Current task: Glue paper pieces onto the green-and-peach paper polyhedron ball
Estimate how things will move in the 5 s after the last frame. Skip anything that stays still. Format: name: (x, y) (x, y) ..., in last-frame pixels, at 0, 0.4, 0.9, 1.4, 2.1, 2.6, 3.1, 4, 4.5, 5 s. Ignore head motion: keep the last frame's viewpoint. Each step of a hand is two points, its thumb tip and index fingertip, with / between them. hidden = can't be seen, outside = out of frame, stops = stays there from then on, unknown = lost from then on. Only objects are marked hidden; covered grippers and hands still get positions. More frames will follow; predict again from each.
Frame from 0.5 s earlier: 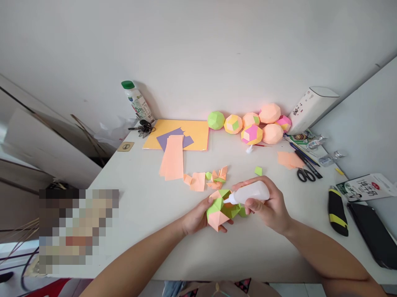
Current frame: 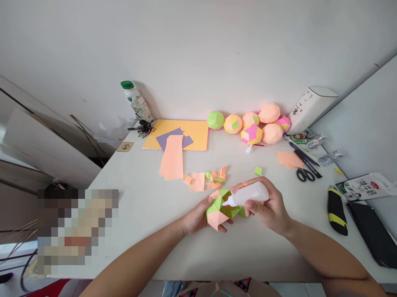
green-and-peach paper polyhedron ball: (222, 210) (222, 210) (222, 210) (223, 209) (212, 192) (215, 195) (217, 200) (213, 194) (210, 199) (217, 203)
white glue bottle: (249, 195) (251, 192) (247, 191) (245, 182) (251, 191) (248, 178) stops
small green paper piece: (258, 171) (258, 171) (258, 171) (258, 171) (258, 171) (257, 170) (266, 172) (238, 189) stops
folded peach paper piece: hidden hidden hidden hidden (232, 206) (232, 206) (232, 206) (233, 200) (229, 198) (235, 206)
left hand: (215, 196)/(233, 199) (215, 196)/(232, 198) (215, 196)/(233, 200) (215, 196)/(233, 200) (202, 185)/(218, 186) (206, 186)/(223, 190) (208, 192)/(223, 188) (203, 187)/(220, 187) (201, 193)/(221, 192) (211, 202)/(219, 187)
right hand: (244, 201)/(245, 190) (248, 197)/(248, 187) (243, 195)/(243, 186) (256, 170)/(247, 173) (246, 195)/(243, 190) (261, 171)/(263, 167) (269, 174)/(267, 172) (236, 201)/(233, 204) (240, 198)/(236, 199) (237, 202)/(240, 209)

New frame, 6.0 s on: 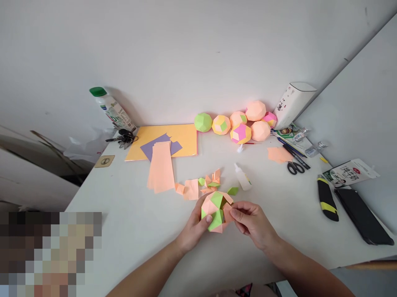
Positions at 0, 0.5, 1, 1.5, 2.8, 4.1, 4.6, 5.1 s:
folded peach paper piece: (228, 213) (228, 213) (227, 213) (228, 214) (230, 218) stops
left hand: (211, 213)/(214, 193) (214, 215)/(216, 193) (215, 213)/(215, 193) (217, 216)/(216, 194) (218, 221)/(215, 195) (220, 224)/(218, 196) (218, 220)/(215, 193) (218, 219)/(215, 194)
right hand: (230, 208)/(229, 214) (230, 209)/(230, 215) (230, 209)/(230, 216) (229, 210)/(231, 217) (229, 214)/(229, 223) (229, 211)/(227, 221) (228, 217)/(229, 225) (226, 218)/(226, 225)

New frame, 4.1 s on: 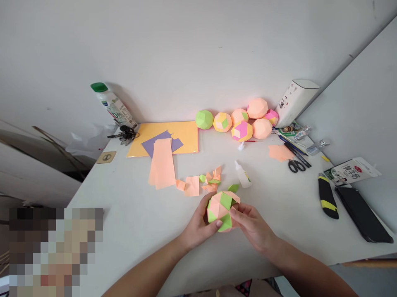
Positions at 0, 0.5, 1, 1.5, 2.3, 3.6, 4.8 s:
green-and-peach paper polyhedron ball: (223, 211) (222, 210) (222, 209) (222, 209) (215, 196) (210, 193) (210, 190)
white glue bottle: (243, 176) (243, 176) (243, 176) (243, 176) (243, 176) (245, 175) (241, 216)
folded peach paper piece: (235, 217) (234, 215) (233, 215) (229, 213) (223, 209) (212, 210) (213, 209)
left hand: (221, 220)/(219, 192) (219, 215)/(216, 190) (219, 214)/(216, 190) (219, 215)/(217, 189) (223, 214)/(230, 209) (214, 204)/(212, 198) (217, 206)/(215, 198)

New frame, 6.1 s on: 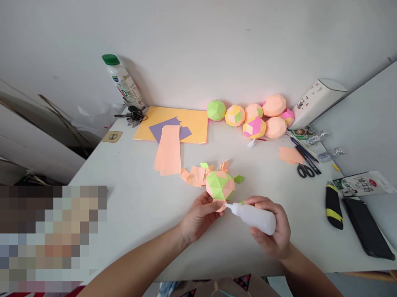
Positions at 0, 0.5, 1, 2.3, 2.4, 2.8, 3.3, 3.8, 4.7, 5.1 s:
right hand: (252, 227)/(257, 208) (253, 228)/(259, 209) (253, 232)/(257, 211) (249, 226)/(253, 207) (249, 223)/(253, 205) (249, 222)/(254, 204) (246, 222)/(253, 204) (247, 219)/(252, 205) (248, 228)/(253, 208) (247, 231)/(251, 209)

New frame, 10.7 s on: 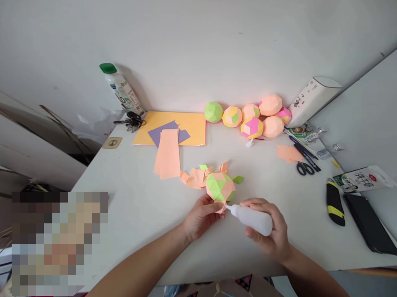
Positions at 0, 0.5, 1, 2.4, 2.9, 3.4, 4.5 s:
white glue bottle: (252, 219) (249, 226) (252, 221) (262, 213) (261, 219) (254, 219) (257, 214)
folded green paper piece: hidden (242, 204) hidden (246, 208) (235, 211) (230, 207) (228, 210)
right hand: (246, 231)/(250, 210) (244, 238)/(247, 213) (246, 234)/(249, 211) (252, 194)/(255, 204) (255, 206)/(243, 215) (250, 208)/(238, 213) (250, 224)/(253, 205)

